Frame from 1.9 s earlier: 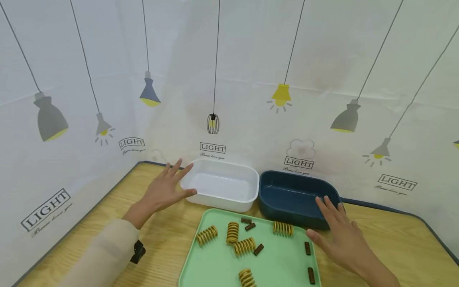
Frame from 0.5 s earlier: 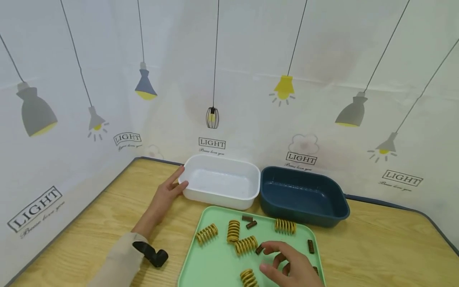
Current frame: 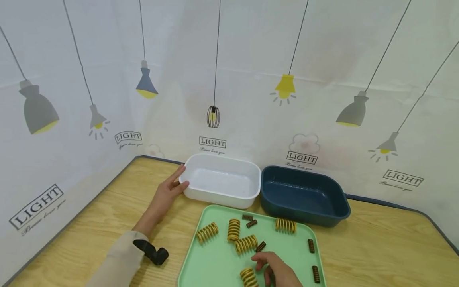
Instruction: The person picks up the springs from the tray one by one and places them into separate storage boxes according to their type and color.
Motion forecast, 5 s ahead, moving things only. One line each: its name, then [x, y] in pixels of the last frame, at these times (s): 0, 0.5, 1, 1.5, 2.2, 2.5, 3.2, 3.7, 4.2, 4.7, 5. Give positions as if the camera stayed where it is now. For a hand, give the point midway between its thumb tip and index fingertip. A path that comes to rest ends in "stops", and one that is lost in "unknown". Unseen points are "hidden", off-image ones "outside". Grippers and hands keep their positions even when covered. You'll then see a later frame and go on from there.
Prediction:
large yellow coil spring: [249, 278] [251, 276] [256, 276] [256, 275] [264, 244] [258, 231] [244, 206] [233, 193] [223, 186] [217, 181] [214, 181]
right hand: [251, 263] [251, 265] [252, 266] [254, 267] [260, 239] [256, 226] [242, 205] [233, 192] [222, 185] [216, 180] [214, 179]

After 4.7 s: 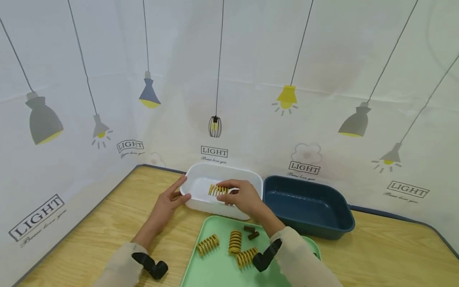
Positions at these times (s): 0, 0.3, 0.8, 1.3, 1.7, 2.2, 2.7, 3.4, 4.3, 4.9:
large yellow coil spring: [218, 191] [216, 190] [217, 189] [212, 192] [211, 195] [210, 196] [211, 193] [213, 188] [216, 180] [216, 180]
right hand: [218, 189] [216, 188] [216, 187] [212, 190] [210, 192] [210, 192] [212, 190] [216, 179] [232, 178] [256, 200]

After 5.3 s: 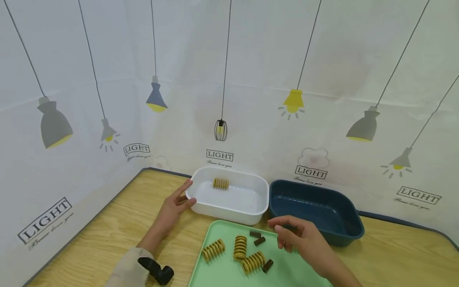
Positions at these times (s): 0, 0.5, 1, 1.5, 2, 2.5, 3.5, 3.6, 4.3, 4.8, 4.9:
small brown coil spring: [268, 265] [268, 265] [268, 265] [269, 268] [271, 267] [271, 268] [271, 267] [271, 266] [281, 249] [291, 230] [293, 226]
right hand: [271, 221] [270, 238] [267, 247] [267, 257] [268, 261] [269, 262] [269, 261] [269, 261] [279, 244] [288, 226] [289, 223]

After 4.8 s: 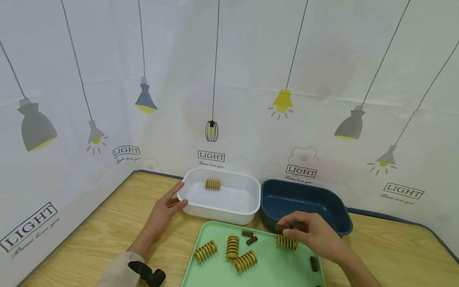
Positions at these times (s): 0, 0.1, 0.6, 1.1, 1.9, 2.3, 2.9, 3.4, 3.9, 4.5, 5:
small brown coil spring: [282, 228] [283, 224] [286, 206] [284, 202] [278, 198] [278, 203] [278, 203] [278, 200] [275, 197] stops
right hand: [279, 225] [280, 221] [281, 206] [279, 201] [273, 197] [273, 200] [274, 202] [274, 199] [277, 195] [284, 191] [297, 209]

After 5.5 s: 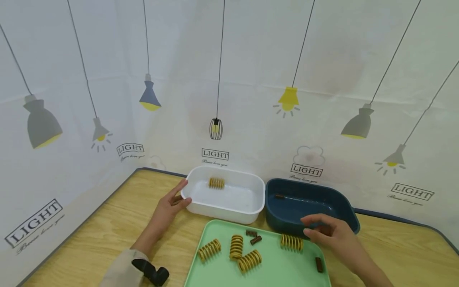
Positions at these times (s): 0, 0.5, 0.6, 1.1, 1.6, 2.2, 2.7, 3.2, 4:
right hand: [301, 221] [306, 232] [309, 238] [316, 252] [310, 256] [308, 256] [307, 257] [308, 257] [308, 261]

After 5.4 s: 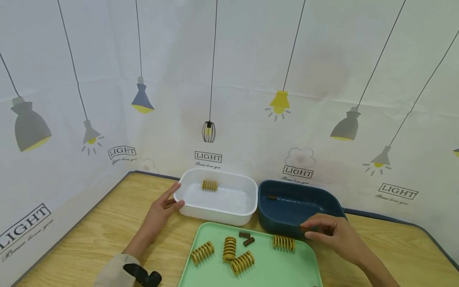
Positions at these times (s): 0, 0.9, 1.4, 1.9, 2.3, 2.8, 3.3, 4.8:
small brown coil spring: [306, 229] [297, 208] [292, 202] [290, 202] [289, 206] [288, 209] [288, 209] [284, 201]
right hand: [301, 226] [292, 206] [287, 201] [285, 200] [283, 203] [282, 207] [282, 207] [294, 203]

